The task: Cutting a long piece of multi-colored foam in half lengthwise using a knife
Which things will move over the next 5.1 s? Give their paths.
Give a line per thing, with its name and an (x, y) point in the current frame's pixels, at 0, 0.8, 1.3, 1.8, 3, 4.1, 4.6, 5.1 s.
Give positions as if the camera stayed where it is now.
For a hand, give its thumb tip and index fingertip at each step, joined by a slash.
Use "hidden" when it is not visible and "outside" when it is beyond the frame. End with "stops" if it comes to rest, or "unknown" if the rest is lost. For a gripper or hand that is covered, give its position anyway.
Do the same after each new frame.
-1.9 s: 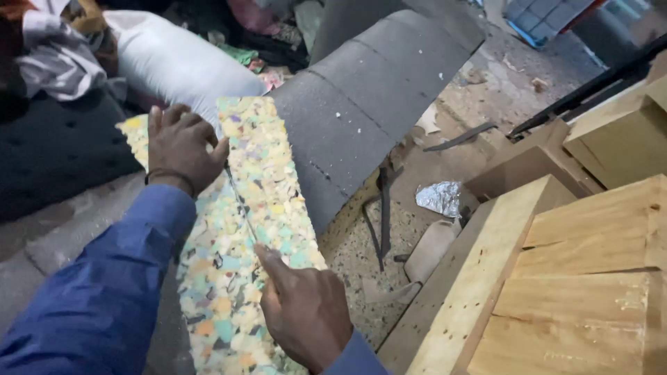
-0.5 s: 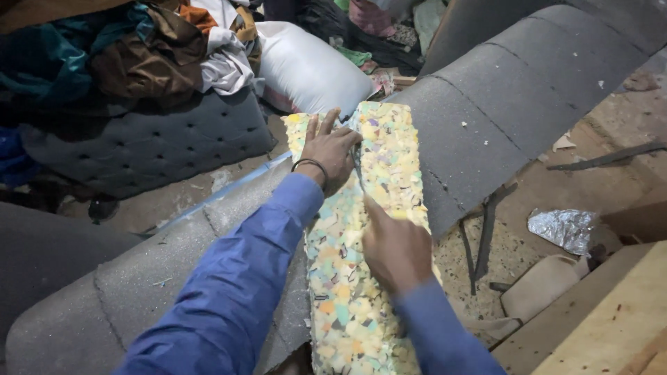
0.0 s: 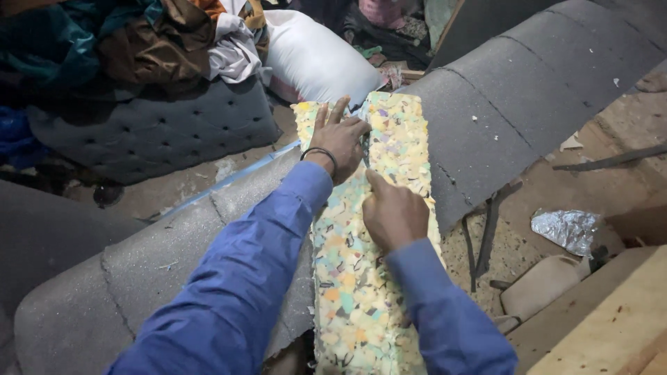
multi-colored foam slab: (367, 237) (376, 238) (373, 235) (377, 233) (376, 234) (372, 225) (378, 228) (371, 230)
long thin knife: (368, 167) (375, 204) (376, 214) (392, 229) (385, 225) (382, 199) (385, 218) (378, 190)
left hand: (357, 147)/(367, 134) (359, 145)/(370, 133) (364, 138)/(361, 135) (372, 146)/(373, 140) (377, 147)/(357, 149) (361, 150)/(363, 148) (375, 142)/(373, 146) (370, 146)/(371, 147)
right hand: (370, 199)/(366, 176) (386, 253)/(382, 211) (385, 259)/(383, 216) (402, 284)/(397, 233) (405, 284)/(395, 235) (388, 239)/(387, 209) (408, 267)/(393, 233) (379, 237)/(374, 213)

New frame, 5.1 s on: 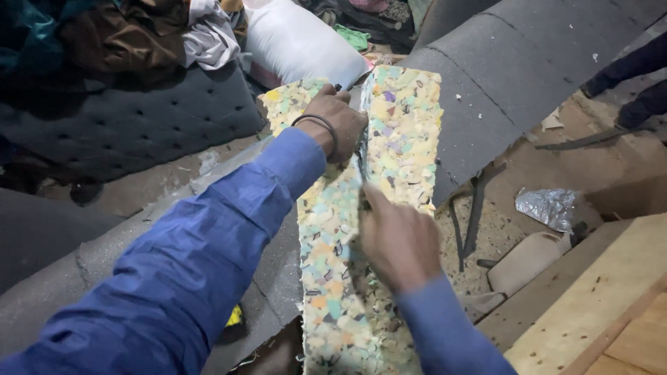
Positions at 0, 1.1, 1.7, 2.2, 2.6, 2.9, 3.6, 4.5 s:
multi-colored foam slab: (359, 217) (359, 217) (363, 221) (354, 219) (355, 215) (350, 212) (352, 210) (355, 238)
long thin knife: (364, 175) (367, 185) (379, 213) (368, 217) (370, 207) (360, 180) (361, 181) (354, 199)
left hand: (354, 131)/(355, 131) (349, 137)/(350, 134) (354, 149)/(354, 124) (332, 154)/(333, 141) (349, 145)/(332, 148) (350, 143)/(331, 143) (350, 143)/(341, 137) (351, 183)/(308, 150)
right hand: (366, 222)/(361, 198) (380, 228)/(372, 204) (396, 260)/(387, 219) (386, 281)/(375, 230) (379, 262)/(374, 217) (384, 225)/(368, 188) (384, 221)/(366, 192) (365, 235)/(358, 204)

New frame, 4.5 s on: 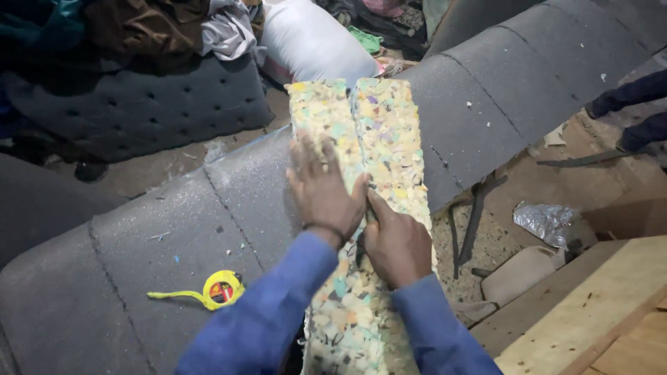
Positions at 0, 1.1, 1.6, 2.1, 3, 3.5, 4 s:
multi-colored foam slab: (365, 227) (368, 235) (374, 240) (378, 239) (319, 259) (314, 241) (307, 237)
long thin knife: (368, 190) (374, 278) (498, 304) (441, 208) (398, 230) (396, 219) (386, 202)
left hand: (365, 174)/(326, 140) (348, 184)/(300, 149) (352, 186)/(293, 176) (355, 262)/(301, 241) (273, 293)/(240, 265) (175, 176)/(8, 124) (236, 97)/(211, 65)
right hand: (376, 224)/(370, 195) (375, 343)/(380, 293) (499, 370)/(479, 336) (436, 225)/(433, 222) (388, 259)/(391, 231) (377, 248)/(392, 222) (372, 243)/(378, 225)

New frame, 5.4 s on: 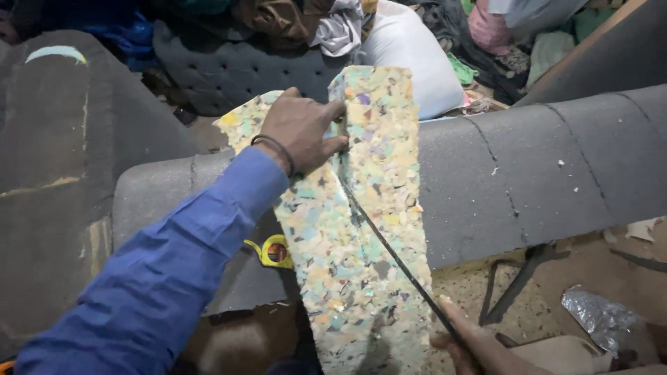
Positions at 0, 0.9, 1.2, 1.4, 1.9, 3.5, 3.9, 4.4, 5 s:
long thin knife: hidden (361, 198) (339, 177) (353, 204) (343, 182) (368, 257) (347, 213) (350, 210) (365, 232)
left hand: (348, 143)/(338, 115) (344, 145)/(333, 116) (346, 142)/(339, 114) (345, 142)/(340, 120) (317, 147)/(343, 125) (317, 154)/(351, 115) (320, 147)/(347, 113) (319, 152)/(348, 110) (339, 169)/(329, 157)

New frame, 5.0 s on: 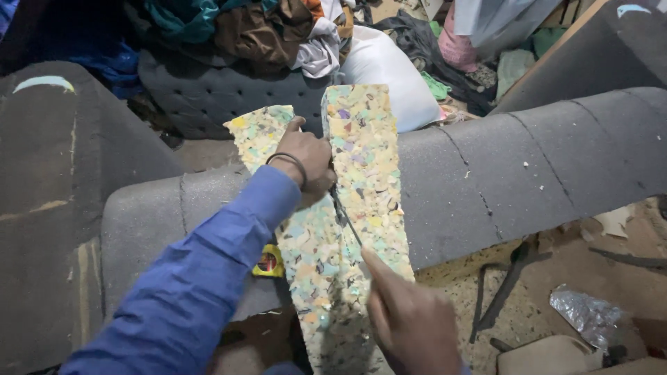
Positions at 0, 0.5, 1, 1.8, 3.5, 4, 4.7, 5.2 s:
multi-colored foam slab: (342, 233) (341, 235) (339, 237) (341, 235) (347, 252) (345, 247) (396, 231) (375, 226)
long thin knife: (352, 229) (355, 254) (338, 211) (366, 249) (563, 305) (505, 279) (369, 217) (366, 203)
left hand: (325, 176)/(315, 166) (339, 169)/(320, 139) (333, 169)/(315, 153) (333, 170)/(321, 140) (332, 214)/(233, 178) (310, 287)/(279, 270) (329, 159)/(372, 174) (357, 162)/(304, 162)
right hand: (368, 287)/(363, 248) (386, 333)/(372, 281) (357, 247)/(343, 224) (416, 329)/(386, 276) (637, 308)/(609, 302) (414, 258)/(410, 253) (386, 300)/(376, 278) (372, 280)/(356, 266)

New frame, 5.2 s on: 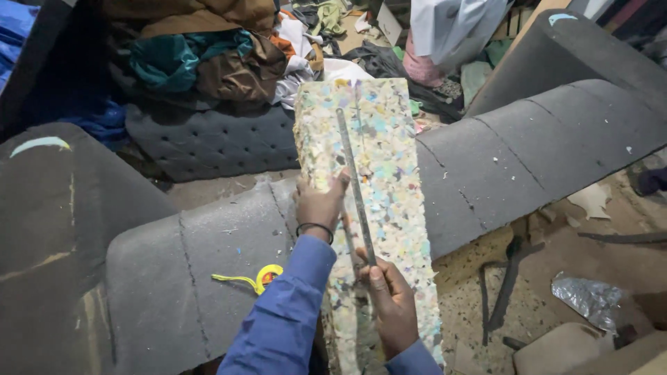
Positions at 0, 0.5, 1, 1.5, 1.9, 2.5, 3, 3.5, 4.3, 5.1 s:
multi-colored foam slab: (370, 224) (360, 231) (364, 229) (359, 228) stops
long thin knife: (359, 203) (385, 217) (378, 220) (372, 224) (372, 222) (356, 194) (364, 212) (358, 206) (362, 213) (362, 215)
left hand: (346, 170)/(298, 179) (320, 175)/(282, 183) (333, 171)/(340, 158) (346, 158)/(335, 154) (333, 162)/(339, 152) (329, 164)/(345, 151) (330, 165)/(346, 149) (332, 165)/(346, 147) (342, 164)/(346, 170) (332, 176)/(353, 165)
right hand: (374, 269)/(358, 261) (410, 267)/(405, 237) (395, 282)/(392, 245) (393, 284)/(389, 248) (400, 285)/(394, 250) (375, 228)/(365, 204) (388, 248)/(376, 224) (370, 232)/(363, 210) (379, 250)/(370, 221) (389, 257)/(372, 229)

